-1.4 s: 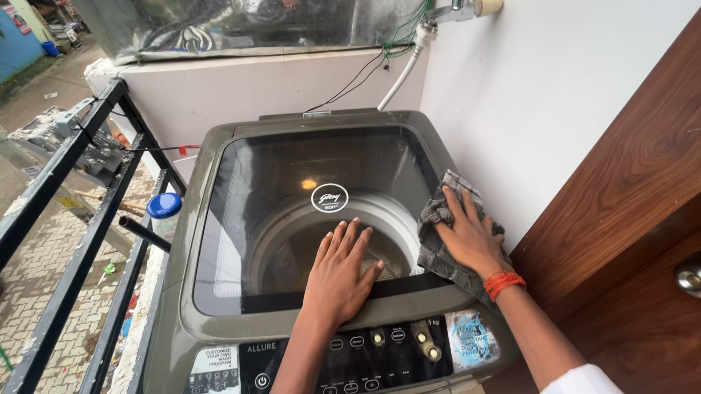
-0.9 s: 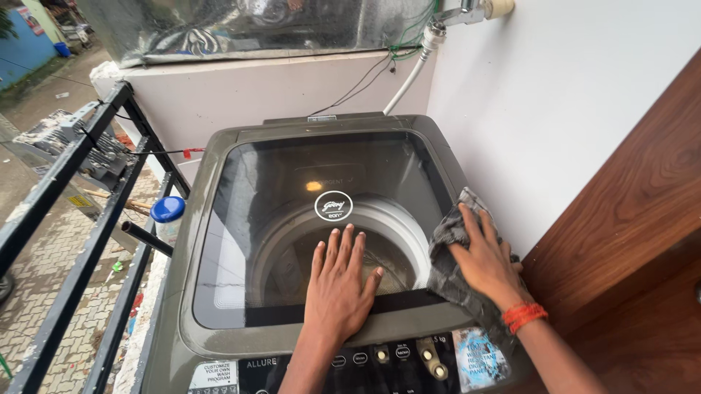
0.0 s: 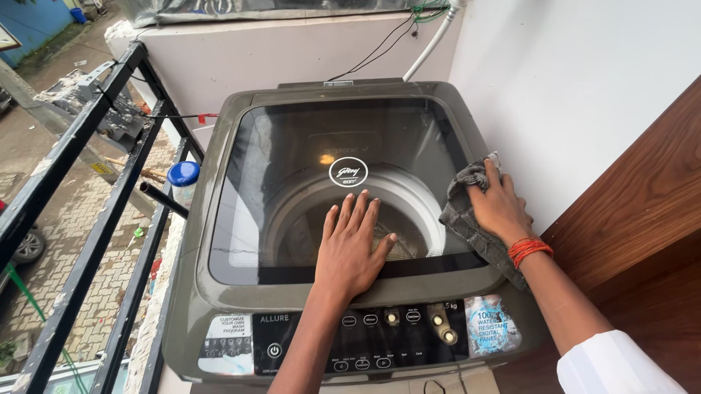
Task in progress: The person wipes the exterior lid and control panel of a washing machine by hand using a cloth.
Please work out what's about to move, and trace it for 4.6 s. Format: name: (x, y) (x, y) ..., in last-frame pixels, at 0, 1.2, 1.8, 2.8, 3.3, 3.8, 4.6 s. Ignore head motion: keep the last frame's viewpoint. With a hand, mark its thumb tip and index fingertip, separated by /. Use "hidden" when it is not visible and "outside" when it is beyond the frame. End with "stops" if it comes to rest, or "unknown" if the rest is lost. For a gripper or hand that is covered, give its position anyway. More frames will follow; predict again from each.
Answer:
grey checked cloth: (478, 217) (452, 146) (447, 119) (358, 103) (306, 115) (278, 139) (275, 214)
left hand: (392, 236)/(372, 199) (392, 239)/(373, 198) (272, 175)/(265, 145) (264, 174)/(259, 146) (248, 159)/(236, 129) (216, 146)/(202, 119) (245, 184)/(252, 167)
right hand: (469, 188)/(490, 159) (439, 123)/(459, 107) (431, 105)/(440, 88) (313, 103)/(319, 82) (264, 123)/(262, 94) (233, 162)/(227, 127) (221, 245)/(225, 201)

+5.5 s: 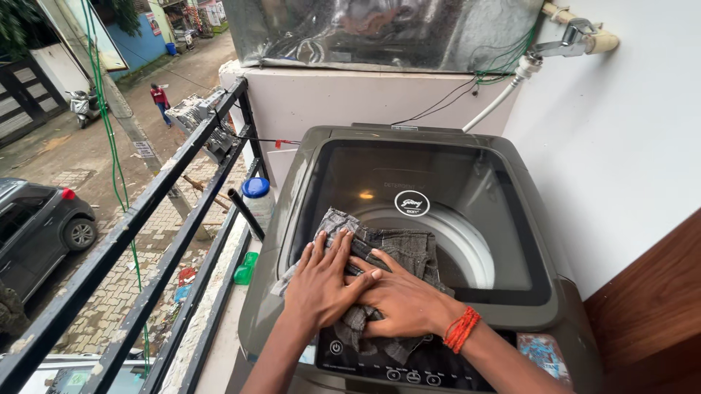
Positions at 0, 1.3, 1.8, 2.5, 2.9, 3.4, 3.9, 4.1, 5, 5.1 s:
grey checked cloth: (372, 279) (522, 305) (454, 292) (355, 270) (317, 257) (303, 271) (308, 283) (305, 293) (301, 286) (299, 294)
left hand: (377, 274)/(345, 229) (564, 299)/(528, 246) (449, 281)/(434, 241) (344, 252)/(342, 222) (274, 240)/(285, 217) (279, 274)/(265, 246) (317, 271)/(272, 246) (311, 289)/(270, 262) (298, 264)/(279, 228) (293, 271)/(277, 236)
right hand: (364, 330)/(346, 298) (521, 351)/(506, 314) (421, 343)/(412, 302) (316, 320)/(317, 276) (261, 299)/(268, 280) (285, 266)/(279, 266) (375, 278)/(384, 241) (391, 283)/(400, 243) (386, 289)/(398, 243) (385, 289)/(397, 243)

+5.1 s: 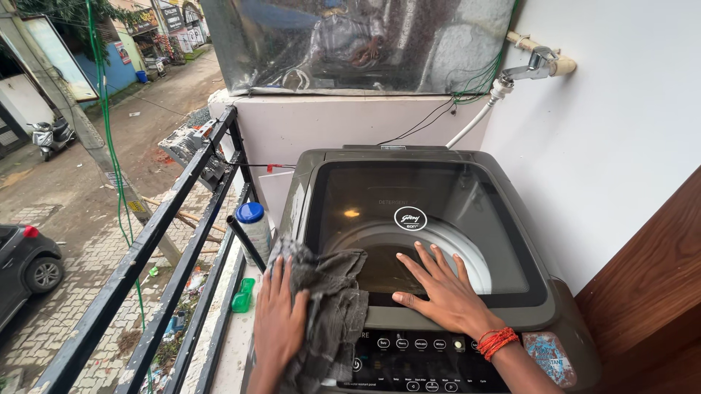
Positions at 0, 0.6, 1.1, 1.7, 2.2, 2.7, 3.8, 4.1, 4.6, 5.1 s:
grey checked cloth: (311, 312) (340, 315) (337, 289) (344, 239) (391, 233) (419, 230) (469, 205) (481, 253) (461, 194) (363, 215)
left hand: (304, 290)/(286, 257) (359, 296)/(326, 260) (364, 266)/(341, 226) (367, 222)/(352, 189) (427, 225)/(420, 193) (377, 200)/(373, 183) (349, 202)/(334, 180) (334, 200)/(311, 182) (323, 197)/(306, 184) (309, 197)/(307, 185)
right hand: (396, 300)/(402, 256) (396, 302)/(401, 257) (402, 293)/(405, 258) (399, 291)/(405, 253) (402, 278)/(418, 246) (394, 251)/(398, 221) (442, 217)/(447, 191) (455, 281)/(448, 242) (431, 207)/(443, 168) (331, 244)/(331, 204)

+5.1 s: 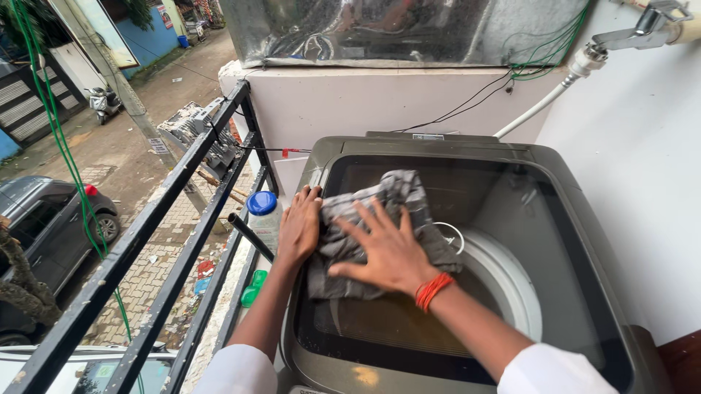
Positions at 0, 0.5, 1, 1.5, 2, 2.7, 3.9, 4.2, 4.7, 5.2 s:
grey checked cloth: (378, 236) (425, 305) (572, 322) (467, 313) (564, 305) (493, 284) (542, 190) (529, 170) (488, 159) (414, 154)
left hand: (317, 204)/(316, 187) (317, 196)/(311, 186) (319, 196)/(315, 186) (325, 200)/(312, 187) (322, 201)/(314, 187) (321, 207)/(313, 189) (336, 215)/(312, 188) (339, 216)/(313, 189) stops
right hand: (334, 275)/(339, 219) (394, 364)/(370, 306) (550, 374)/(541, 298) (408, 358)/(416, 285) (531, 324)/(548, 265) (451, 317)/(457, 255) (523, 195)/(559, 168) (513, 173)/(540, 150) (453, 161)/(472, 136) (377, 160)/(397, 135)

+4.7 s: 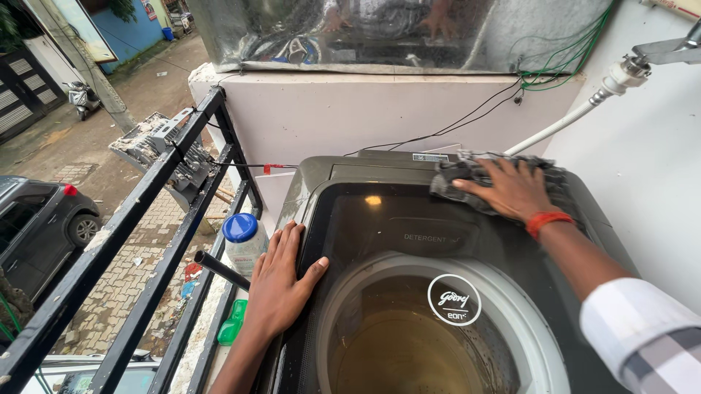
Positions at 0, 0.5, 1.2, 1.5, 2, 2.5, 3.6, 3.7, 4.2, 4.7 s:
grey checked cloth: (498, 186) (414, 180) (346, 184) (333, 187) (316, 212) (306, 324) (518, 261) (486, 259) (363, 342) (353, 391)
left hand: (323, 261)/(296, 226) (329, 265)/(298, 225) (319, 254)/(273, 220) (288, 244)/(254, 220) (226, 244)/(219, 222) (280, 257)/(283, 239) (283, 295)/(280, 267) (279, 295)/(279, 267) (258, 289)/(270, 264) (292, 303)/(276, 269)
right hand: (459, 188)/(479, 158) (371, 187)/(394, 155) (298, 204)/(321, 163) (288, 212)/(302, 173) (266, 255)/(277, 214) outside/(269, 323) (460, 257)/(493, 219) (427, 266)/(460, 223) (289, 390)/(336, 299) outside/(317, 357)

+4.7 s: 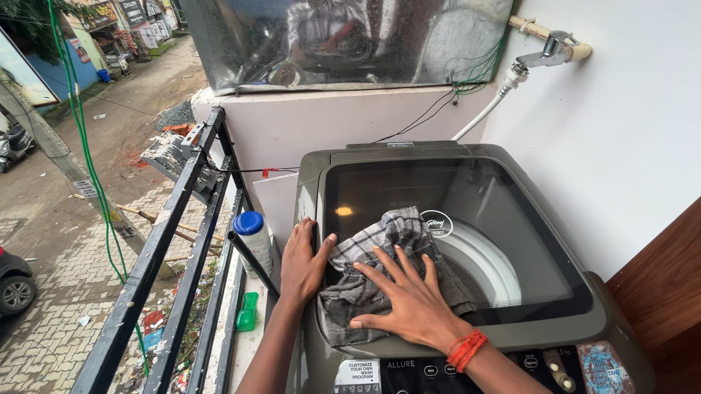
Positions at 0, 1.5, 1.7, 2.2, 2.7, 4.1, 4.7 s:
grey checked cloth: (388, 276) (559, 257) (544, 234) (526, 208) (509, 180) (551, 278) (429, 287)
left hand: (331, 237)/(311, 221) (324, 237)/(313, 223) (323, 236)/(312, 224) (323, 236)/(313, 225) (323, 237)/(312, 226) (315, 234)/(310, 226) (301, 233)/(306, 227)
right hand: (354, 327)/(357, 265) (557, 271)/(549, 244) (547, 248)/(540, 222) (531, 206)/(531, 188) (509, 178)/(513, 162) (556, 302)/(539, 292) (398, 328)/(380, 316)

